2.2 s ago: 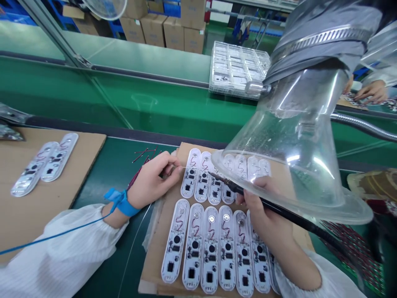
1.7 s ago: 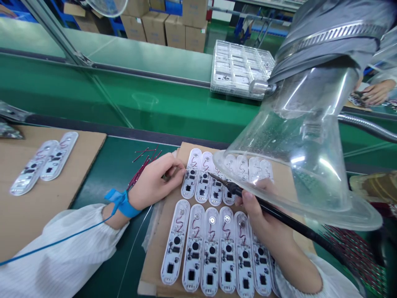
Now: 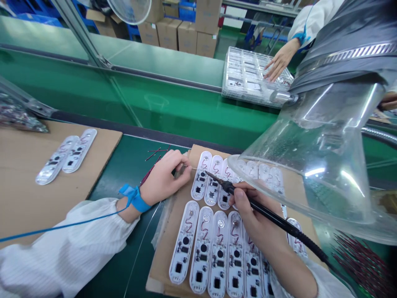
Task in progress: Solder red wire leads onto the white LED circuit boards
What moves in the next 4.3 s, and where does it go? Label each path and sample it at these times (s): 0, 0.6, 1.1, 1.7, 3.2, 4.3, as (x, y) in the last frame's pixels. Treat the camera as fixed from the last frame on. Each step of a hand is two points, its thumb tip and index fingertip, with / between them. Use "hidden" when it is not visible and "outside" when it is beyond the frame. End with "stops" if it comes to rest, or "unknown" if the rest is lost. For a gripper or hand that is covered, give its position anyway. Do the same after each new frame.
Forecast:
black soldering iron: (261, 209) (258, 206) (267, 207) (264, 251) (256, 249) (281, 264)
thin solder wire: (187, 167) (184, 166) (182, 163) (177, 188) (178, 189) (195, 202)
left hand: (188, 166)/(186, 172) (184, 163)/(183, 170) (180, 161)/(183, 165) (179, 188)/(177, 190) (179, 188)/(177, 192) (198, 202)/(195, 204)
right hand: (236, 192)/(233, 190) (230, 190)/(228, 188) (241, 189)/(237, 190) (235, 225)/(234, 220) (228, 226)/(228, 219) (260, 243)/(257, 235)

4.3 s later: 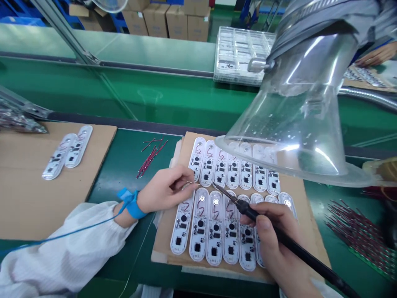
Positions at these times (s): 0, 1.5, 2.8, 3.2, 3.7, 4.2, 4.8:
black soldering iron: (273, 230) (262, 225) (288, 231) (284, 229) (283, 228) (282, 227) (280, 226)
thin solder wire: (191, 184) (190, 182) (212, 189) (212, 189) (211, 188) (210, 186) (208, 184)
left hand: (194, 184)/(191, 185) (191, 181)/(191, 184) (213, 187)/(213, 191) (213, 187)/(212, 192) (212, 186)/(211, 190) (210, 184)/(209, 189) (207, 183)/(208, 189)
right hand: (253, 214)/(251, 209) (239, 213)/(237, 204) (268, 214)/(264, 210) (263, 213)/(257, 209) (262, 214)/(257, 209) (260, 216)/(253, 207) (259, 220)/(252, 208)

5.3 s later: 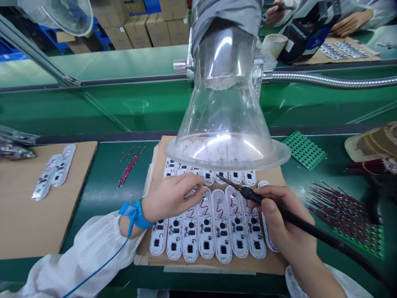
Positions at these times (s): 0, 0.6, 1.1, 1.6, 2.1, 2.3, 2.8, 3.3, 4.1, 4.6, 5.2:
black soldering iron: (276, 210) (270, 213) (269, 213) (267, 210) (263, 211) (264, 211) (291, 218) (293, 216) (287, 213) (288, 213) (281, 212)
thin solder wire: (200, 187) (200, 185) (198, 184) (197, 183) (196, 183) (196, 183) (193, 183) (214, 184) (213, 183) stops
left hand: (205, 187)/(202, 189) (204, 187)/(202, 189) (201, 184)/(200, 188) (199, 182)/(196, 190) (196, 182)/(194, 191) (194, 182)/(195, 189) (199, 181)/(192, 187) (217, 185)/(213, 185) (215, 184)/(214, 183) (214, 182)/(211, 182) (211, 181)/(209, 185)
right hand: (258, 199)/(255, 192) (250, 201)/(247, 199) (249, 202)/(246, 198) (249, 205)/(244, 197) (242, 208)/(239, 197) (241, 207)/(238, 196) (271, 209)/(265, 196) (277, 200)/(268, 198) (266, 201)/(262, 199) (266, 204)/(260, 198) (260, 208)/(254, 197)

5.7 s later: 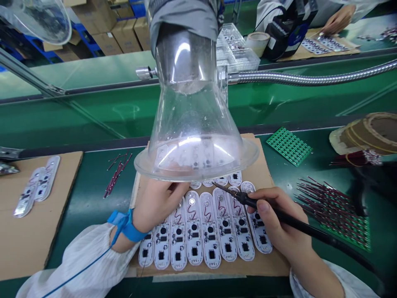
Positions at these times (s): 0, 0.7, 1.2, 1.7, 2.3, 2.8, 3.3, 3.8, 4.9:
black soldering iron: (273, 213) (298, 211) (292, 214) (291, 213) (286, 213) (285, 212) (297, 212) (298, 217) (312, 220)
thin solder wire: (185, 180) (209, 190) (211, 187) (211, 187) (211, 186) (209, 186) (214, 190) (213, 194) (229, 185)
left hand: (187, 176)/(189, 180) (208, 188)/(206, 195) (210, 186)/(205, 196) (211, 185)/(205, 194) (209, 185)/(205, 192) (207, 185)/(205, 191) (211, 191)/(216, 196) (213, 192)/(216, 197) (228, 183)/(226, 188)
right hand: (251, 198)/(248, 197) (282, 198)/(271, 198) (275, 200)/(267, 202) (274, 200)/(266, 200) (267, 202)/(261, 201) (267, 205)/(260, 199) (281, 200)/(273, 200) (281, 202)/(272, 202) (294, 203)/(285, 206)

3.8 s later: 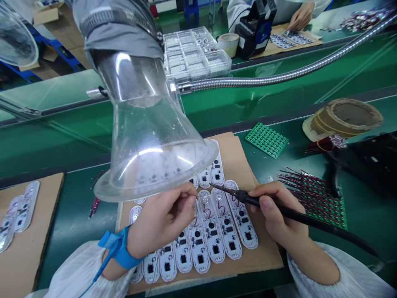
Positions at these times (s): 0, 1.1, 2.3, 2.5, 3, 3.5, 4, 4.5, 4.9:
black soldering iron: (273, 208) (288, 209) (282, 208) (283, 208) (292, 205) (274, 213) (282, 209) (299, 196) (266, 148)
thin solder wire: (192, 198) (210, 186) (209, 184) (208, 184) (204, 184) (117, 225) (119, 216) (121, 209) (132, 164)
cardboard sheet carrying LED boards: (194, 209) (194, 209) (194, 209) (194, 209) (194, 209) (188, 213) (188, 212) (186, 207) (187, 159)
white oval LED circuit board: (136, 218) (136, 218) (136, 218) (136, 218) (136, 218) (136, 218) (119, 265) (104, 258) (124, 184)
left hand: (192, 195)/(196, 200) (209, 185)/(207, 189) (205, 185)/(204, 190) (205, 185)/(205, 191) (200, 185)/(202, 188) (105, 219)/(120, 223) (115, 214)/(124, 222) (122, 199)/(133, 194) (135, 157)/(135, 159)
right hand: (257, 195)/(251, 197) (271, 195)/(264, 198) (264, 196)/(258, 198) (266, 197)/(259, 197) (274, 199)/(261, 190) (257, 213)/(255, 196) (270, 208)/(264, 193) (280, 187)/(274, 183) (248, 137)/(248, 135)

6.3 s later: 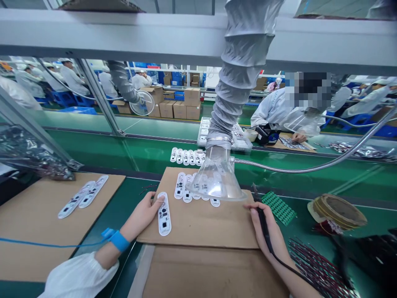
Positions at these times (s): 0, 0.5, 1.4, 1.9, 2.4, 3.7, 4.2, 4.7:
black soldering iron: (262, 221) (261, 223) (261, 225) (266, 231) (265, 230) (243, 198) (245, 219) (297, 265)
thin solder wire: (156, 200) (156, 204) hidden hidden (129, 265) outside hidden hidden
cardboard sheet carrying LED boards: (202, 209) (201, 210) (202, 217) (199, 217) (201, 214) (204, 211) (184, 228) (204, 263)
white oval LED circuit board: (164, 214) (163, 218) (165, 204) (165, 204) (165, 204) (161, 214) (167, 199) (167, 199)
white oval LED circuit board: hidden hidden (203, 160) (201, 175) (197, 196) (230, 187) (228, 196) (228, 196)
left hand: (166, 193)/(162, 197) (164, 196)/(159, 202) (206, 161)/(205, 156) unknown
right hand: (252, 208)/(250, 206) (251, 210)/(248, 208) (252, 216)/(248, 212) (254, 218)/(252, 214) (252, 218)/(252, 214) (228, 194)/(235, 189) (239, 215)/(239, 207) (277, 249)/(279, 243)

